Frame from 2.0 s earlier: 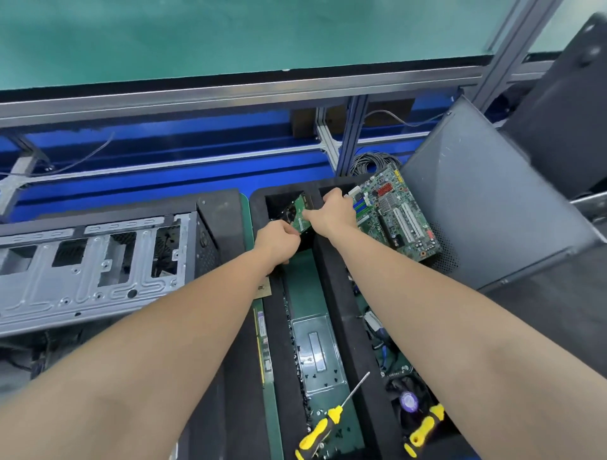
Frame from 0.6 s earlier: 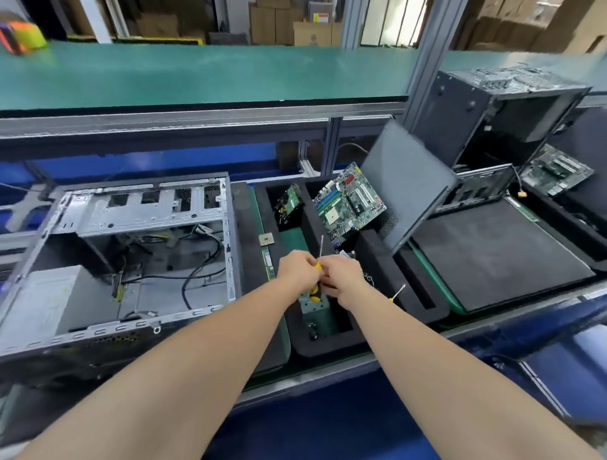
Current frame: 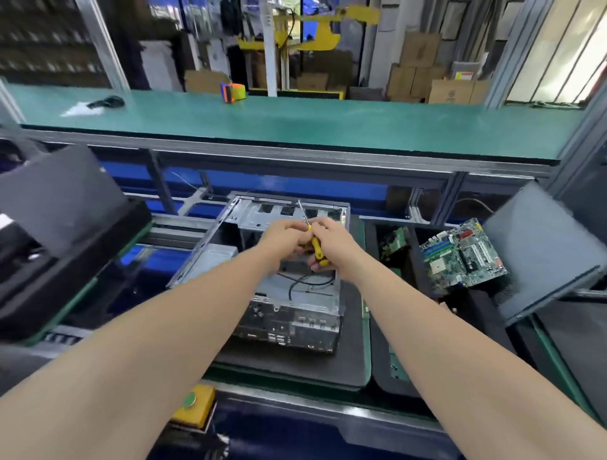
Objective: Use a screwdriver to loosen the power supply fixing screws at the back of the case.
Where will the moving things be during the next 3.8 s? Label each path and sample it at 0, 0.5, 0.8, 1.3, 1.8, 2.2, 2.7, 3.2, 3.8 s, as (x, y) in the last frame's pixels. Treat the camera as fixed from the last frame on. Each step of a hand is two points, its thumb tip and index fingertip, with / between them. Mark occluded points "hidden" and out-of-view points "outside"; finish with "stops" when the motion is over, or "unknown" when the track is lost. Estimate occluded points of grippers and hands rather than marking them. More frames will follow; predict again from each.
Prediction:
yellow and black screwdriver: (314, 242) (268, 256) (273, 274) (276, 276) (220, 319) (203, 353) (204, 358) (196, 358) (202, 355)
left hand: (311, 236)/(312, 231) (240, 271)/(239, 256) (229, 279)/(239, 269) (227, 281)/(238, 269) (186, 304)/(205, 301) (199, 311)/(197, 298) (201, 315)/(194, 298) (202, 316)/(196, 297) (190, 306)/(195, 298)
right hand: (316, 225)/(306, 226) (262, 259)/(258, 262) (265, 274)/(264, 277) (265, 277)/(267, 277) (218, 299)/(207, 305) (203, 338)/(190, 338) (200, 339)/(189, 341) (193, 333)/(176, 338) (197, 335)/(180, 338)

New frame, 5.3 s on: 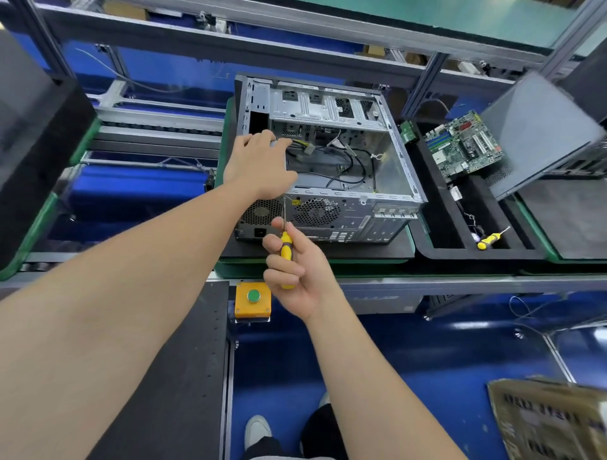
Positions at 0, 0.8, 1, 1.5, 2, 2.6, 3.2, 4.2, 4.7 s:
yellow and black screwdriver: (285, 246) (293, 249) (298, 246) (285, 220) (293, 251) (286, 249) (292, 251) (288, 216) (301, 246)
right hand: (281, 226)/(271, 226) (298, 235)/(273, 237) (289, 230)/(271, 223) (292, 233)/(274, 230) (287, 238)/(271, 224) (285, 224)/(269, 215) (291, 238)/(270, 241) (291, 226)/(291, 238) (287, 228)/(282, 229)

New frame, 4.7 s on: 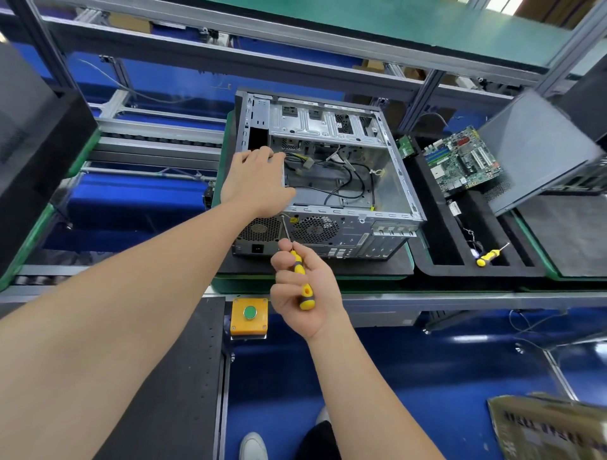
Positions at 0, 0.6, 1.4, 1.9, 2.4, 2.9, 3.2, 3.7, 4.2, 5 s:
yellow and black screwdriver: (299, 267) (286, 236) (285, 235) (285, 234) (293, 267) (295, 263) (286, 232) (291, 269) (289, 267) (294, 264)

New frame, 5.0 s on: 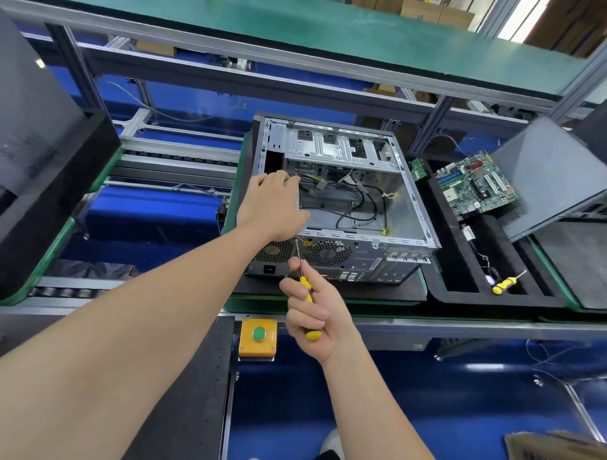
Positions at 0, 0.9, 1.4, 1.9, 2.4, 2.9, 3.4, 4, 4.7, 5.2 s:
yellow and black screwdriver: (306, 289) (308, 293) (302, 290) (299, 258) (310, 293) (303, 266) (314, 292) (303, 269) (304, 293) (301, 261)
left hand: (308, 207)/(296, 175) (308, 208)/(297, 176) (307, 208)/(297, 176) (307, 205)/(299, 175) (266, 247)/(273, 254) (299, 247)/(308, 249) stops
right hand: (300, 264)/(290, 269) (304, 278)/(287, 281) (294, 270)/(283, 274) (305, 265)/(296, 284) (301, 277)/(289, 277) (309, 277)/(300, 285) (305, 265)/(295, 281) (306, 275)/(300, 276) (297, 271)/(282, 271) (305, 275)/(302, 272)

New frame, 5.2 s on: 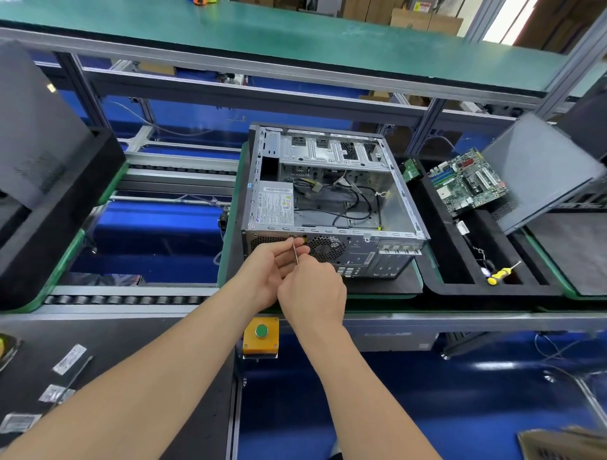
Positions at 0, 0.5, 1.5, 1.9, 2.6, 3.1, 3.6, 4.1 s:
yellow and black screwdriver: (296, 256) (299, 264) (455, 259) (491, 250) (475, 245) (486, 207) (410, 202) (298, 268)
left hand: (294, 241)/(304, 243) (296, 243)/(300, 245) (432, 257)/(442, 257) (458, 248)/(460, 251) (445, 260)/(438, 255) (466, 174)/(475, 167) (357, 182)/(376, 174) (259, 216)/(241, 215)
right hand: (300, 268)/(298, 266) (299, 268)/(297, 266) (450, 266)/(444, 268) (488, 244)/(483, 247) (470, 233)/(466, 235) (485, 189)/(472, 193) (410, 177)/(395, 181) (291, 242)/(278, 246)

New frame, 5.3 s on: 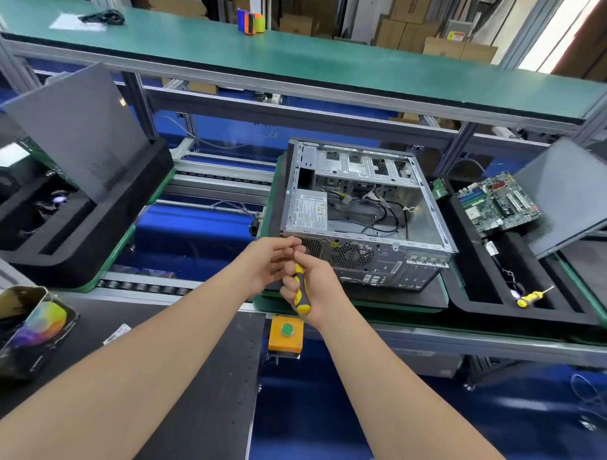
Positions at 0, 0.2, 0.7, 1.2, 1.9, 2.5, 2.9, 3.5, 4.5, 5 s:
yellow and black screwdriver: (300, 279) (299, 277) (297, 275) (293, 251) (303, 271) (293, 257) (292, 249) (296, 276) (299, 280) (295, 275)
left hand: (295, 242)/(302, 246) (297, 241)/(303, 248) (313, 203)/(308, 185) (311, 211)/(316, 200) (309, 211)/(312, 201) (308, 211)/(312, 198) (308, 210)/(311, 198) (314, 207)/(325, 195) stops
right hand: (292, 255)/(286, 260) (294, 252)/(286, 262) (291, 254)/(286, 261) (294, 269)/(284, 275) (293, 258)/(287, 258) (297, 255)/(289, 262) (296, 259)/(283, 275) (288, 260)/(282, 260) (293, 264)/(281, 265) (289, 254)/(280, 254)

